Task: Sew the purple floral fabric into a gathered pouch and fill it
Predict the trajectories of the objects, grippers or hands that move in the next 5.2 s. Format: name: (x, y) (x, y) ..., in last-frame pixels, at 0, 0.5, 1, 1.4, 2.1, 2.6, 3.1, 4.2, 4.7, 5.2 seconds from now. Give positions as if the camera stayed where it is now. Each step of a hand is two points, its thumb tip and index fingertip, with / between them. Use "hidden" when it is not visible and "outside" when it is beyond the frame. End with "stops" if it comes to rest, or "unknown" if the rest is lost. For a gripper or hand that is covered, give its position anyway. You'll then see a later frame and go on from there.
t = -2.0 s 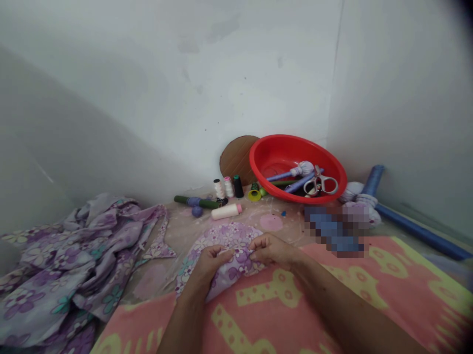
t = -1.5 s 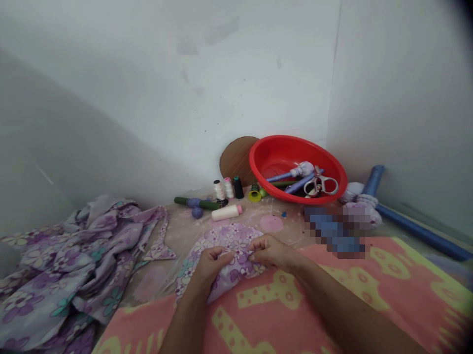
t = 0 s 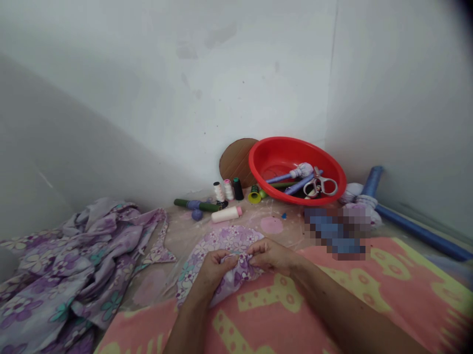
sewing needle with thread: (244, 255) (243, 256) (242, 255) (241, 255) (240, 251) (309, 196) hidden (299, 203) (327, 197) (298, 202)
left hand: (239, 258)/(235, 268) (241, 258)/(236, 269) (243, 257)/(238, 266) (241, 260)/(240, 267) (244, 253)/(241, 260) (235, 250)/(230, 259) (232, 250)/(229, 259) (229, 249)/(225, 258) stops
right hand: (251, 264)/(248, 264) (251, 266)/(248, 265) (242, 258)/(249, 260) (242, 260)/(242, 254) (244, 251)/(241, 255) (310, 197)/(309, 201) unknown

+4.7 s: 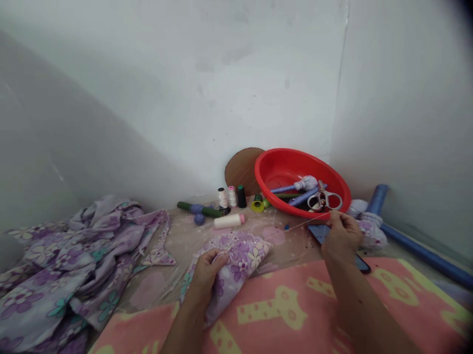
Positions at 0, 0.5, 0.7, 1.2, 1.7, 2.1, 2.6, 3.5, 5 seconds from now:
sewing needle with thread: (333, 211) (304, 214) (260, 239) (240, 268) (252, 254) (258, 246) (262, 240) (246, 257) (244, 261)
left hand: (229, 255)/(225, 263) (231, 255)/(226, 265) (232, 255)/(228, 264) (235, 256)/(233, 264) (234, 256)/(232, 264) (241, 266)/(234, 275) (234, 256)/(226, 268) (236, 259)/(233, 267) (242, 264)/(241, 269)
right hand: (334, 212)/(330, 214) (306, 216)/(306, 219) (261, 244)/(259, 242) (240, 271)/(239, 279) (252, 260)/(254, 267) (257, 249)/(261, 254) (264, 242)/(265, 246) (253, 261)/(243, 260) (253, 264)/(244, 267)

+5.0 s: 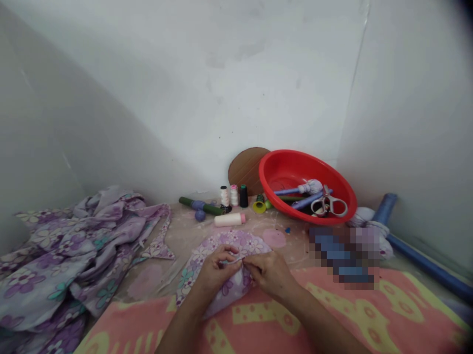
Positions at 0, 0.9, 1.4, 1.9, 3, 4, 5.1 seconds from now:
sewing needle with thread: (242, 261) (248, 266) stops
left hand: (241, 263)/(239, 269) (244, 269)/(239, 278) (243, 268)/(238, 276) (245, 270)/(241, 275) (238, 267)/(234, 277) (247, 270)/(239, 286) (244, 269)/(240, 280)
right hand: (251, 264)/(242, 266) (253, 274)/(252, 278) (258, 275)/(253, 278) (255, 276)/(251, 277) (257, 270)/(256, 273) (252, 273)/(251, 276) (258, 275)/(254, 278)

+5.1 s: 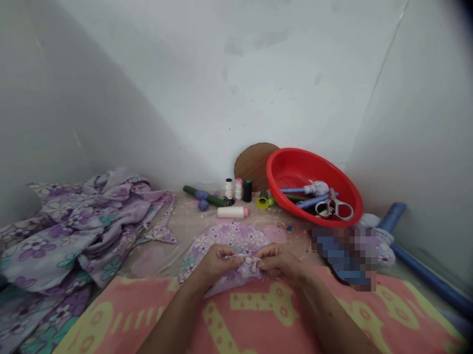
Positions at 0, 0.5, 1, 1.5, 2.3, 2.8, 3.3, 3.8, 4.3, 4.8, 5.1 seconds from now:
left hand: (245, 259)/(241, 269) (242, 260)/(236, 268) (242, 259)/(235, 266) (246, 261)/(238, 271) (247, 262)/(239, 273) (246, 261)/(239, 272) (248, 262)/(241, 273) (242, 260)/(233, 267) (243, 259)/(236, 268) (247, 263)/(238, 276) (249, 266)/(238, 280)

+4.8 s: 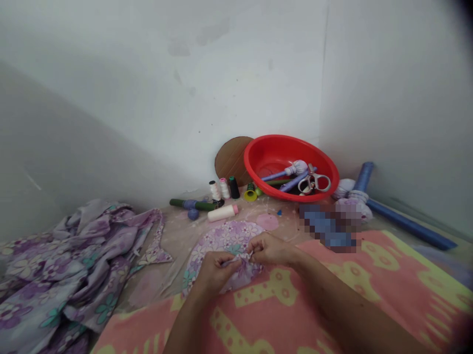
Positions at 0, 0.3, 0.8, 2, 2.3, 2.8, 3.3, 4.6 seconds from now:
sewing needle with thread: (247, 254) (246, 254) (247, 252) (244, 254) (242, 250) (240, 248) (238, 246) (353, 183)
left hand: (241, 260)/(235, 276) (243, 262)/(237, 279) (240, 259)/(235, 271) (242, 260)/(239, 271) (240, 253)/(238, 263) (239, 253)/(239, 260) (236, 249)/(234, 258) (227, 245)/(223, 254)
right hand: (254, 262)/(248, 261) (254, 263)/(247, 262) (254, 260)/(250, 257) (252, 263)/(247, 258) (247, 257)/(245, 255) (243, 254)/(241, 248) (241, 248)/(242, 242) (348, 192)/(350, 181)

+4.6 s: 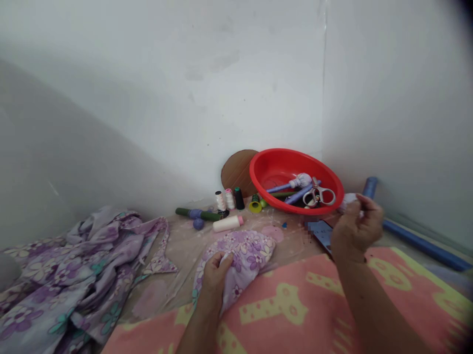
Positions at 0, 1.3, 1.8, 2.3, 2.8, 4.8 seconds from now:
sewing needle with thread: (357, 198) (256, 235) (252, 235) (268, 230) (274, 218) hidden
left hand: (233, 256)/(229, 265) (232, 253)/(228, 263) (234, 256)/(230, 262) (229, 254)/(227, 258) (229, 253)/(227, 259) (217, 250)/(217, 251)
right hand: (353, 207)/(354, 195) (256, 238)/(253, 236) (253, 238)/(258, 245) (271, 229)/(276, 235) (275, 224)/(275, 218) (268, 352)/(274, 351)

